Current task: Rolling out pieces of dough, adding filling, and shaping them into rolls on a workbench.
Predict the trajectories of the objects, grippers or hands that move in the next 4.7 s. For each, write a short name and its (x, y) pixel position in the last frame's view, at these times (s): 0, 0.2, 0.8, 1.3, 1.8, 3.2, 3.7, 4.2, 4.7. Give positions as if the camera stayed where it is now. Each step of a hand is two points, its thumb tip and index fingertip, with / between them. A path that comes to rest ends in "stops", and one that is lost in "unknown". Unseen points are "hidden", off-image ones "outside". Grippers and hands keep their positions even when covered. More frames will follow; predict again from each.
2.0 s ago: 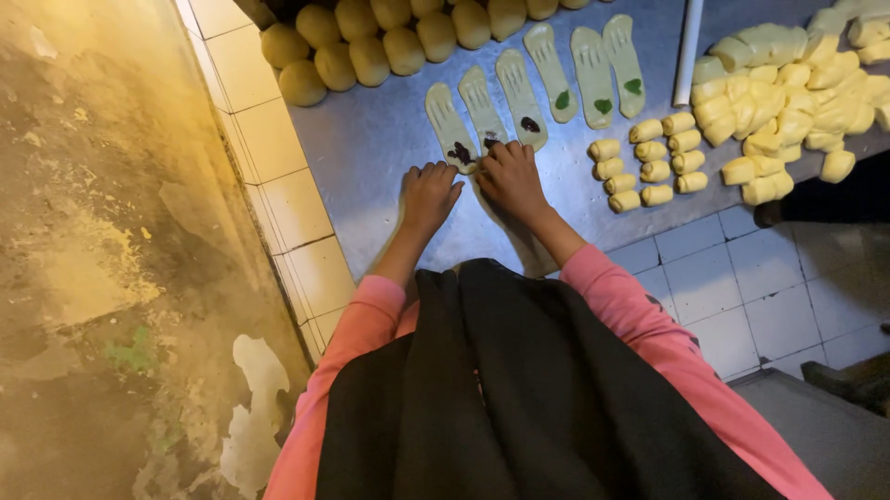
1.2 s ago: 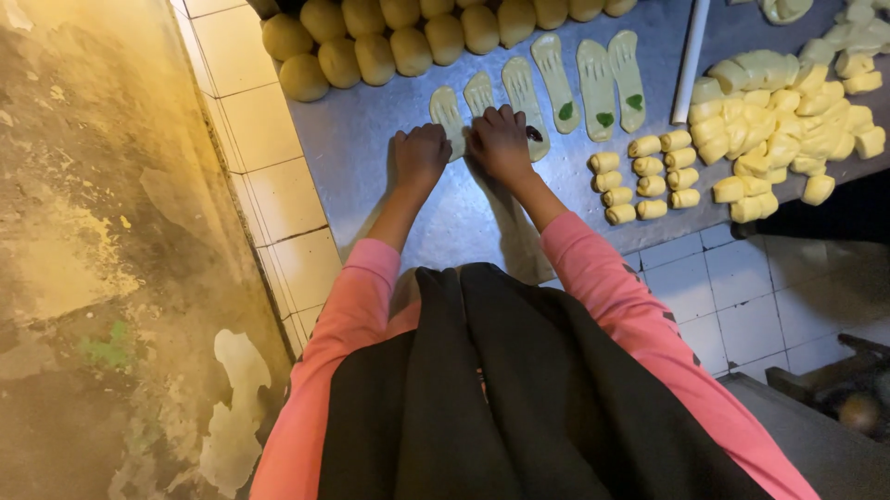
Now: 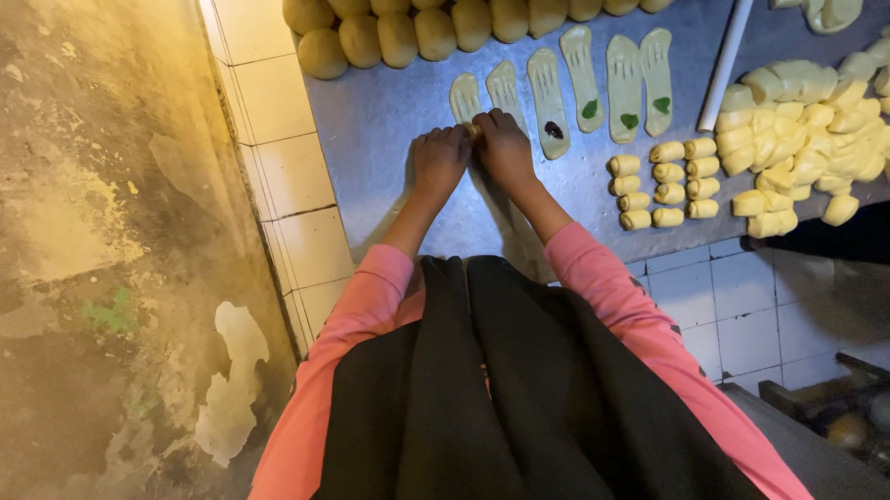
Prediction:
dough strip with dark filling: (466, 107) (468, 108) (467, 112) (469, 113) (467, 133) (467, 126) (469, 120) (468, 115) (468, 103)
left hand: (466, 142)/(463, 139) (465, 141)/(463, 128) (473, 154)/(465, 125) (476, 141)/(480, 112) (469, 174)/(465, 152) (464, 162)/(465, 142) (472, 152)/(468, 132) (463, 129)/(457, 122) (438, 120)/(437, 112)
right hand: (479, 138)/(476, 123) (482, 137)/(485, 105) (484, 147)/(489, 112) (486, 140)/(495, 105) (477, 172)/(488, 154) (475, 164)/(476, 139) (478, 150)/(482, 131) (481, 136)/(484, 127) (456, 159)/(462, 115)

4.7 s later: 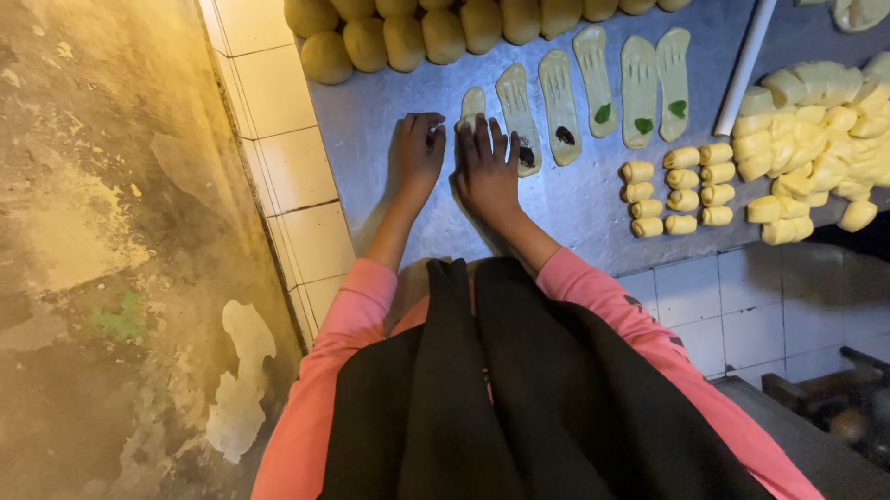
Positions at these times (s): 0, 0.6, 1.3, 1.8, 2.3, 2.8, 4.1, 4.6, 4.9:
dough strip with dark filling: (471, 112) (470, 98) (535, 131) (673, 231) (660, 222) (649, 233) (644, 247) stops
left hand: (441, 130)/(440, 122) (380, 193)/(384, 181) (412, 182)/(418, 177) (467, 193)/(475, 189) (461, 189)/(468, 186) (469, 182)/(477, 177) (503, 144)/(509, 132) stops
right hand: (458, 169)/(465, 124) (457, 107)/(479, 65) (546, 118)/(519, 117) (665, 232)/(683, 222) (644, 229)/(659, 212) (621, 242)/(657, 220) (523, 153)/(529, 135) (524, 151)/(529, 128) (533, 127)/(537, 126)

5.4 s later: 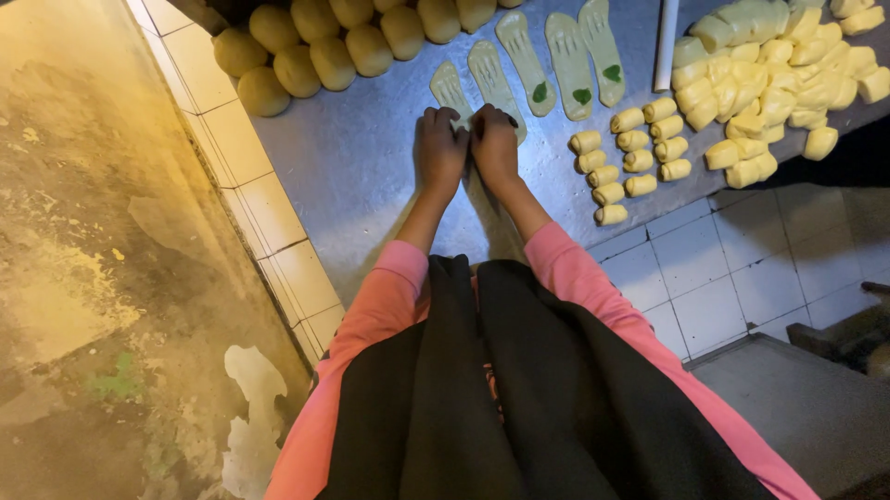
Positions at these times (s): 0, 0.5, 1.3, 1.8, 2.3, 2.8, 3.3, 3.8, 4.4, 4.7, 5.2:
dough strip with dark filling: (451, 96) (453, 102) (457, 106) (459, 126) (456, 124) (458, 123) (456, 118) (456, 116) (460, 131) (458, 122) (451, 112)
left hand: (462, 130)/(456, 119) (458, 147)/(463, 113) (470, 143)/(462, 120) (469, 162)/(451, 141) (467, 166)/(461, 156) (463, 161)/(454, 135) (455, 147)/(451, 146) (459, 154)/(449, 123) (464, 164)/(458, 154) (458, 152)/(455, 151) (409, 143)/(409, 136)
right hand: (474, 127)/(478, 120) (478, 132)/(485, 101) (475, 146)/(485, 117) (471, 162)/(479, 154) (478, 172)/(473, 153) (469, 166)/(472, 146) (469, 147)/(471, 144) (465, 158)/(464, 136) (471, 170)/(472, 155) (471, 158)/(469, 145) (443, 175)/(452, 132)

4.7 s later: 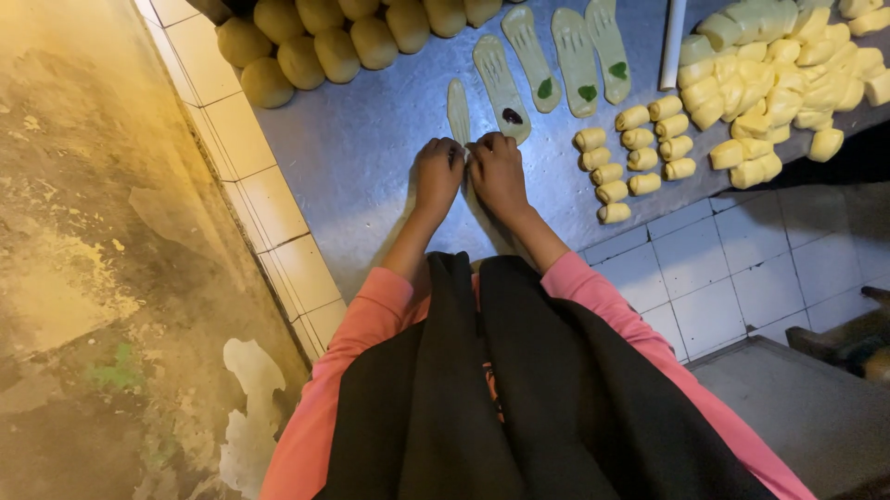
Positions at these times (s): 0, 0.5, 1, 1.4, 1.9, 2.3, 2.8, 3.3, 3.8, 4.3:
dough strip with dark filling: (459, 121) (452, 111) (447, 97) (444, 86) (548, 143) (620, 197) (628, 221) (661, 220) (656, 226) (656, 226)
left hand: (459, 151)/(455, 150) (410, 141)/(410, 134) (336, 211)/(337, 202) (350, 216)/(350, 207) (388, 206)/(394, 201) (416, 212)/(423, 208) (457, 184)/(464, 178) (520, 167)/(508, 153) (513, 155)/(503, 143) (514, 151)/(510, 146)
right hand: (472, 158)/(469, 145) (443, 174)/(453, 131) (450, 81)/(458, 49) (447, 99)/(446, 75) (532, 145)/(529, 131) (604, 189)/(609, 184) (620, 225)/(630, 207) (648, 231)/(652, 210) (661, 225)/(677, 204) (677, 215)/(685, 198)

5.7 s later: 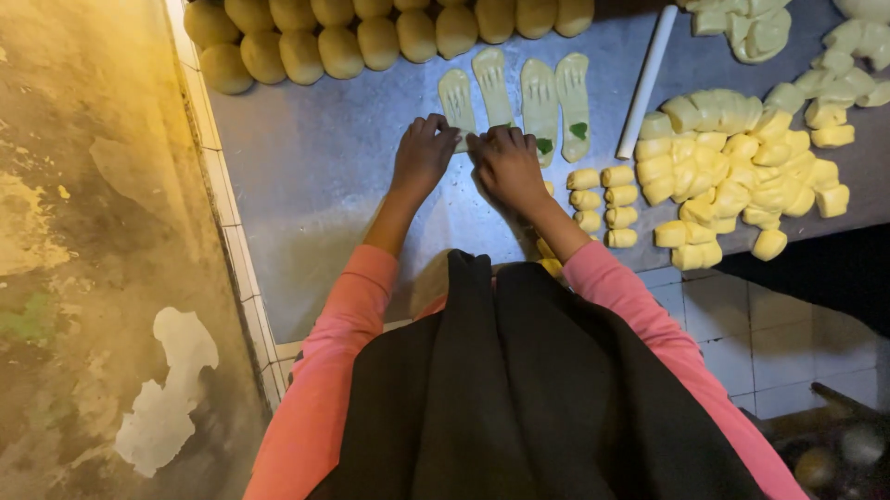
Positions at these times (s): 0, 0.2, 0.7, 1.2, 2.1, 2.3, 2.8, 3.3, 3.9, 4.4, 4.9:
dough strip with dark filling: (458, 110) (457, 112) (459, 115) (458, 105) (467, 108) (464, 106) (458, 127) (454, 133) (458, 138) (460, 128) (460, 132)
left hand: (454, 141)/(454, 134) (462, 162)/(453, 130) (446, 155)/(450, 141) (459, 148)/(465, 119) (466, 160)/(482, 135) (469, 147)/(478, 122) (458, 149)/(461, 133) (455, 161)/(457, 148) (454, 165)/(449, 161) (458, 174)/(462, 151) (468, 170)/(458, 153)
right hand: (478, 163)/(470, 139) (479, 162)/(471, 136) (474, 138)/(468, 129) (469, 151)/(479, 107) (479, 175)/(498, 128) (480, 169)/(496, 121) (470, 155)/(481, 118) (466, 170)/(475, 140) (469, 169)/(473, 155) (471, 171)/(471, 146) (472, 164)/(472, 146)

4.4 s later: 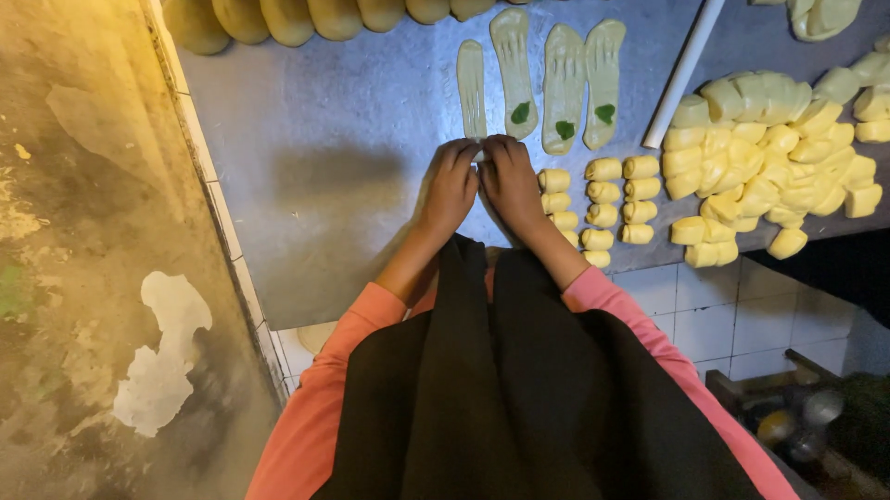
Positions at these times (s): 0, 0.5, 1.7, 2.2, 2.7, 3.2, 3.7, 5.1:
dough strip with dark filling: (473, 107) (473, 110) (514, 48) (514, 52) (504, 51) (500, 62) (507, 90) (687, 286)
left hand: (470, 169)/(476, 146) (480, 162)/(470, 143) (511, 105)/(518, 85) (514, 73)/(519, 61) (506, 81)/(503, 57) (500, 60)/(497, 50) (509, 88)/(509, 88) (683, 301)/(705, 287)
right hand: (485, 167)/(487, 141) (487, 159)/(487, 139) (588, 326)/(532, 272) (562, 294)/(568, 257) (588, 289)/(603, 269) (629, 290)/(642, 260) (681, 319)/(688, 293) (682, 285)/(686, 276)

